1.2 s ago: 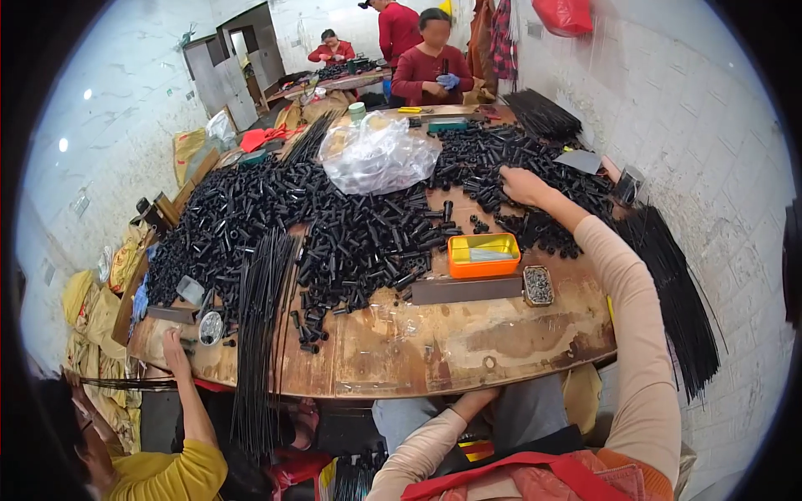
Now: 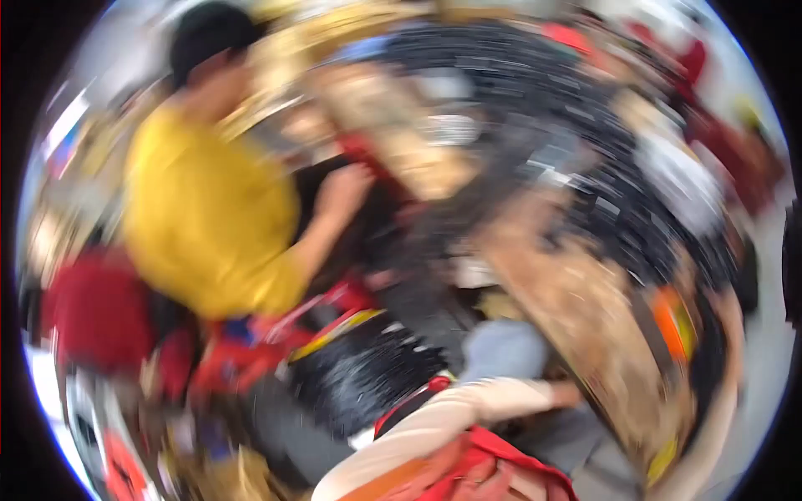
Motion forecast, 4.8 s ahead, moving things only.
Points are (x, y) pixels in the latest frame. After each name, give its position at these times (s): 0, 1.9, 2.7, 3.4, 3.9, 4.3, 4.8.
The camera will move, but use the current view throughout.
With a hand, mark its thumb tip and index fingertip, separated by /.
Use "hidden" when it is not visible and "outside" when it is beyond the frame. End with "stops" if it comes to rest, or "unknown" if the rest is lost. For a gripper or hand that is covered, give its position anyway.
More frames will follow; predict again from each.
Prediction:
small clear plastic bag of metal pins: hidden (712, 119) (704, 221) (635, 368) (636, 370) (640, 371) (631, 367)
left hand: (564, 420)/(569, 416) (484, 157)/(485, 156) (560, 390)/(574, 378) (511, 410)/(510, 406) (600, 396)/(605, 399) (628, 359)/(649, 361) (610, 358)/(623, 360)
right hand: (707, 286)/(706, 279) (696, 118)/(708, 128) (714, 196)/(706, 195) (674, 364)/(672, 351) (643, 372)/(656, 350) (637, 397)/(643, 389) (626, 395)/(632, 384)

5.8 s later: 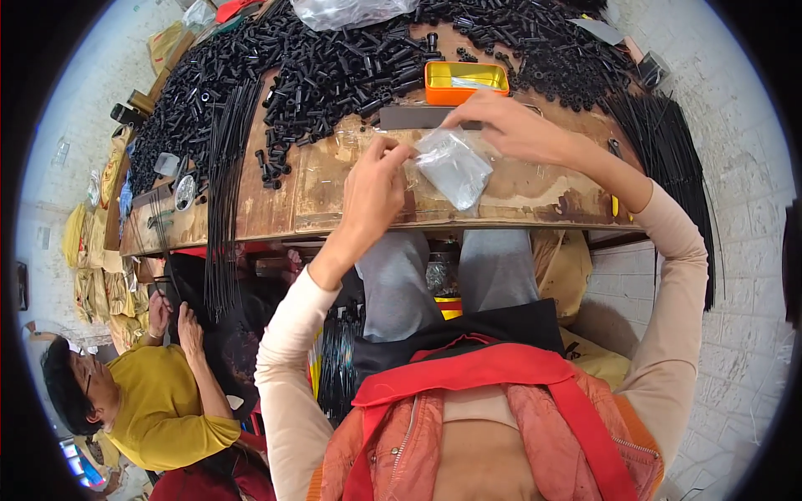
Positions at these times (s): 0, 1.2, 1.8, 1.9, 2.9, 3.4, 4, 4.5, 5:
small clear plastic bag of metal pins: (452, 168) (450, 146) (457, 166) (457, 166) (466, 169) (459, 141) (467, 163) (473, 163) (475, 159)
left hand: (395, 169)/(413, 157) (444, 109)/(460, 106) (406, 191)/(414, 158) (400, 193)/(404, 159) (450, 170)/(432, 147) (423, 156)/(420, 134) (434, 161)/(434, 146) (446, 158)/(449, 144) (467, 149)/(464, 125)
right hand: (485, 133)/(451, 127) (468, 190)/(475, 181) (524, 195)/(525, 191) (522, 202)/(522, 196) (495, 169)/(487, 163) (459, 180)/(454, 175) (463, 177)/(460, 175) (448, 175)/(446, 168) (465, 168)/(454, 153)

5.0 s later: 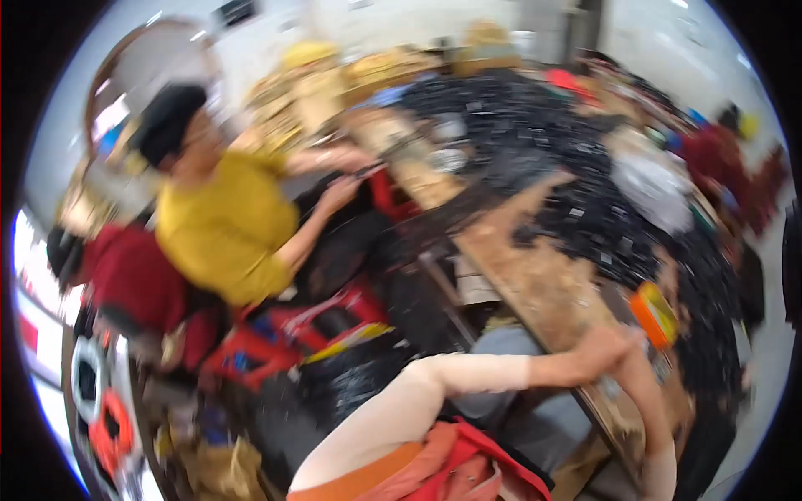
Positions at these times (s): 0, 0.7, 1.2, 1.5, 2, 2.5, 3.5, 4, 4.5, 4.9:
small clear plastic bag of metal pins: (617, 358) (619, 355) (623, 350) (622, 354) (614, 346) (631, 356) (634, 356) (636, 359) (649, 373) (649, 373)
bundle of silver metal pins: hidden hidden hidden hidden hidden hidden (614, 333) (624, 342) (667, 337) (667, 326)
left hand: (621, 348)/(633, 334) (619, 348)/(632, 333) (617, 351)/(639, 334) (609, 344)/(623, 330) (586, 307)/(594, 296) (620, 347)/(626, 327) (612, 324)/(628, 311) (612, 314)/(626, 302) (627, 315)/(631, 305) (620, 294)/(627, 290)
right hand: (605, 358)/(606, 343) (604, 355)/(611, 348) (599, 349)/(607, 339) (585, 348)/(588, 337) (606, 343)/(606, 330) (601, 350)/(601, 338) (606, 347)/(614, 327) (611, 350)/(619, 333) (685, 313)/(677, 327) (685, 302)/(678, 313)

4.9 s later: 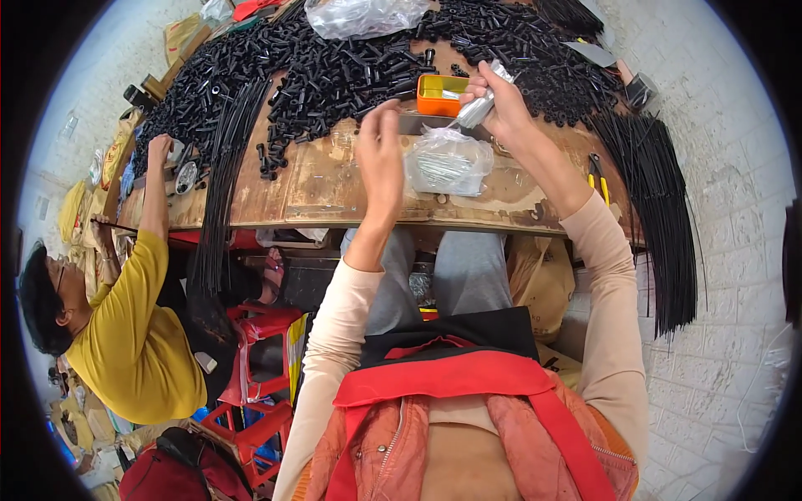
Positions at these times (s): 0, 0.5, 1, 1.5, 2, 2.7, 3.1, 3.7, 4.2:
bundle of silver metal pins: (482, 96) (509, 88) (482, 114) (487, 110) (470, 90) (439, 110) (446, 116) (456, 131) (453, 136)
left hand: (390, 114)/(398, 104) (441, 136)/(437, 134) (462, 90)/(465, 101) (454, 77)/(448, 97) (425, 100)/(451, 90) (416, 102)/(434, 83) (408, 111)/(426, 98) (406, 132)/(439, 113) (397, 137)/(429, 114)
right hand: (481, 62)/(483, 77) (510, 56)/(512, 72) (474, 84)/(468, 98) (483, 80)/(476, 87) (473, 52)/(470, 69) (405, 92)/(418, 92) (416, 95)/(420, 99) (459, 88)/(458, 116) (460, 92)/(451, 125)

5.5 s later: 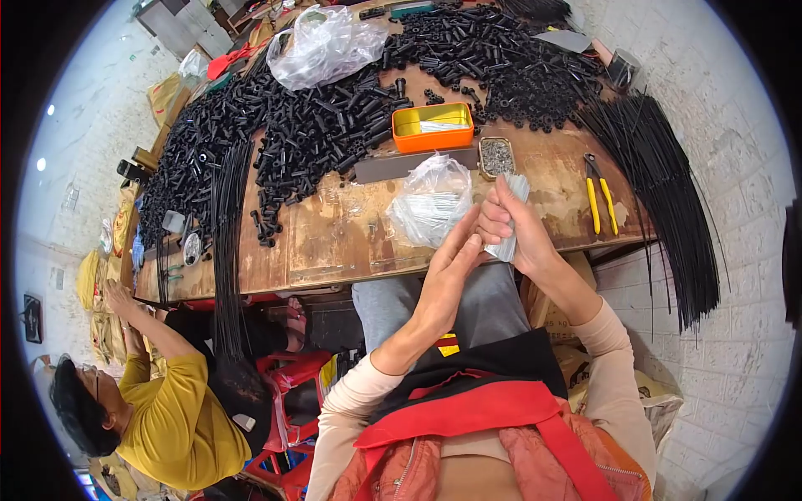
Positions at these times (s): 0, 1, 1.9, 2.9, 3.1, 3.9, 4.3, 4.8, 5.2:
bundle of silver metal pins: (506, 218) (499, 237) (465, 193) (468, 135) (454, 133) (390, 132) (456, 194) (455, 209) (438, 202)
single thin metal wire: hidden hidden hidden hidden hidden hidden (492, 235) (508, 201) (470, 237)
left hand: (476, 236)/(474, 210) (454, 226)/(460, 209) (482, 238)/(470, 182) (473, 165)/(457, 154) (473, 153)/(469, 159) (413, 116)/(405, 135) (480, 199)/(474, 216) (477, 220)/(474, 236) (460, 234)/(444, 239)
right hand: (505, 177)/(504, 207) (482, 201)/(495, 229) (442, 177)/(434, 168) (434, 126)/(435, 142) (426, 120)/(440, 149) (501, 240)/(498, 244) (537, 235)/(530, 224) (593, 191)/(598, 176) (601, 204)/(605, 204)

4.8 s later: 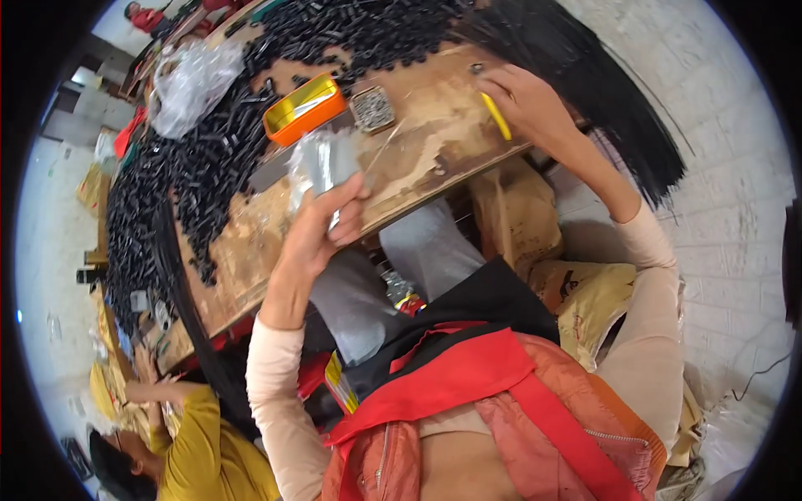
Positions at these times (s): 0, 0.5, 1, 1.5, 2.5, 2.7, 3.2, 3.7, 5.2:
bundle of silver metal pins: (331, 178) (312, 179) (277, 263) (267, 283) (279, 285) (271, 274) (299, 233) (301, 248) (304, 101)
yellow-handled cutting pliers: (493, 104) (507, 105) (416, 226) (386, 242) (406, 236) (447, 160) (505, 105) stops
single thin metal wire: (382, 147) (356, 198) (331, 254) (318, 272) (335, 272) (322, 258) (341, 173) (344, 251) hidden
left hand: (356, 179)/(363, 195) (343, 200)/(335, 211) (308, 281)/(302, 287) (297, 297)/(294, 305) (306, 302)/(302, 306) (303, 289)/(301, 299) (321, 223)/(339, 234) (316, 238)/(344, 241) (285, 113)/(283, 110)
right hand: (483, 98)/(484, 81) (509, 109)/(515, 108) (436, 233)/(415, 217) (426, 228)/(369, 220) (436, 229)/(430, 210) (464, 170)/(468, 152) (388, 153)/(377, 149) (323, 191)/(328, 198) (418, 231)/(381, 212)

